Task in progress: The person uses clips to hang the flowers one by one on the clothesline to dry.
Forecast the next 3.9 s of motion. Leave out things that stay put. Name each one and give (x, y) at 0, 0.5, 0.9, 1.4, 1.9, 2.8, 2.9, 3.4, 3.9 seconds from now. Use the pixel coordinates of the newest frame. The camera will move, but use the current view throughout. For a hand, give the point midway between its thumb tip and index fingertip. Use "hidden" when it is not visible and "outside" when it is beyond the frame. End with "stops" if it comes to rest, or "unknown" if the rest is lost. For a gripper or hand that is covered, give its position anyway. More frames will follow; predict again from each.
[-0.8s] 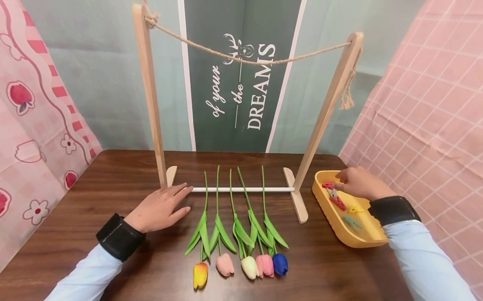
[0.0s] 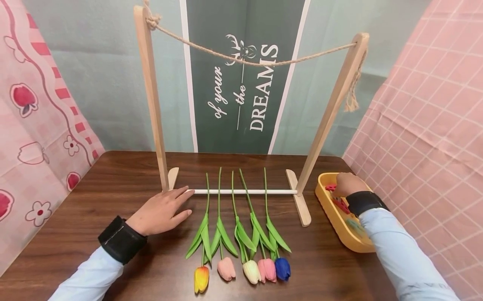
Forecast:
grey clip: hidden hidden hidden hidden hidden (339, 169) (335, 170) (307, 170) (286, 167)
right hand: (344, 195) (338, 192) (338, 191) (346, 187) (358, 185) (344, 178) (340, 177) (310, 176) (288, 170)

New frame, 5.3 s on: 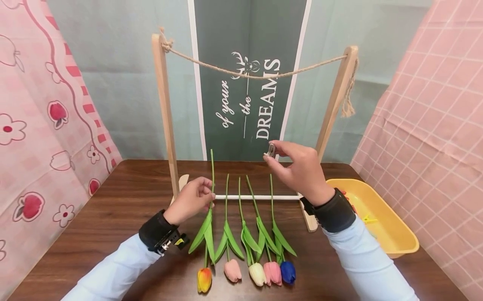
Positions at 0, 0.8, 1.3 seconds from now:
orange-yellow tulip: (209, 219) (204, 193) (206, 167)
grey clip: (270, 151) (259, 121) (253, 91)
left hand: (217, 193) (211, 174) (212, 153)
right hand: (273, 151) (262, 119) (259, 85)

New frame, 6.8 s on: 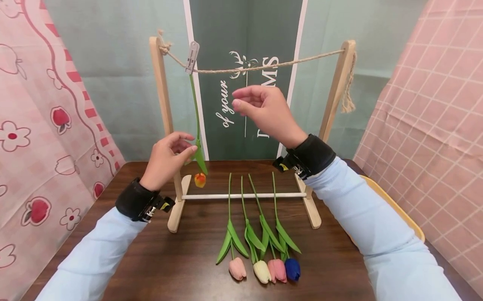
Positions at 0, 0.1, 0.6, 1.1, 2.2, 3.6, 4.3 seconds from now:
left hand: (198, 144) (198, 145) (198, 155) (202, 168) (208, 186) (210, 201) (210, 204)
right hand: (236, 99) (239, 105) (252, 125) (264, 139) (289, 167) (306, 192) (304, 204)

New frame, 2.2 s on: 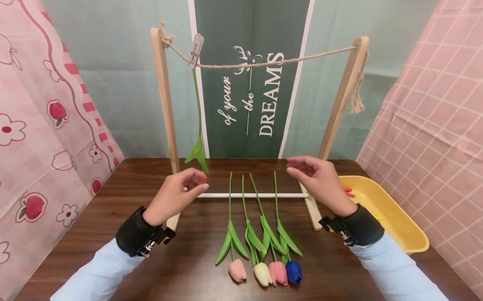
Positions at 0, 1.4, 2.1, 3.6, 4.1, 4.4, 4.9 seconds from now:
left hand: (209, 186) (211, 200) (212, 204) (211, 213) (210, 215) (208, 215) (206, 217)
right hand: (293, 168) (310, 194) (308, 206) (316, 219) (333, 211) (349, 199) (360, 196)

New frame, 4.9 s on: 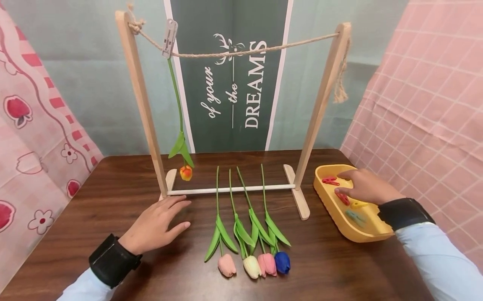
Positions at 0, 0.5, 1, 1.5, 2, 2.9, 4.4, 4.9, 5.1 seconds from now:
red clip: (342, 197) (342, 197) (343, 199) (343, 200) (343, 199) (343, 178) (312, 174) (296, 179) (292, 180)
left hand: (192, 215) (190, 217) (187, 219) (186, 219) (186, 219) (184, 220) (210, 210) (217, 207) (218, 205)
right hand: (344, 186) (347, 192) (347, 196) (345, 198) (346, 195) (348, 184) (311, 177) (293, 181) (288, 184)

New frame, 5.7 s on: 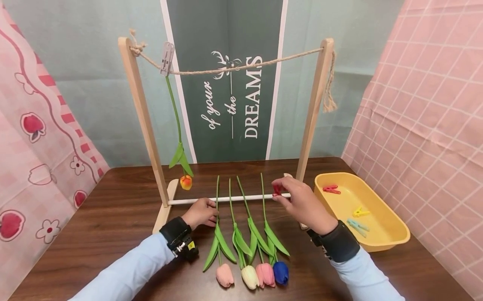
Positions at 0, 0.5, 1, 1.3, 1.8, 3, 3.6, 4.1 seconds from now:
pale pink tulip: (217, 227) (217, 227) (214, 224) (212, 222) (208, 215) (203, 188) (203, 168) (202, 156)
red clip: (278, 190) (273, 191) (266, 184) (259, 179) (253, 164) (234, 123) (222, 89) (214, 67)
left hand: (221, 213) (221, 212) (218, 205) (217, 202) (214, 196) (210, 173) (209, 156) (208, 144)
right hand: (279, 194) (275, 195) (268, 189) (261, 182) (256, 165) (241, 116) (230, 77) (219, 52)

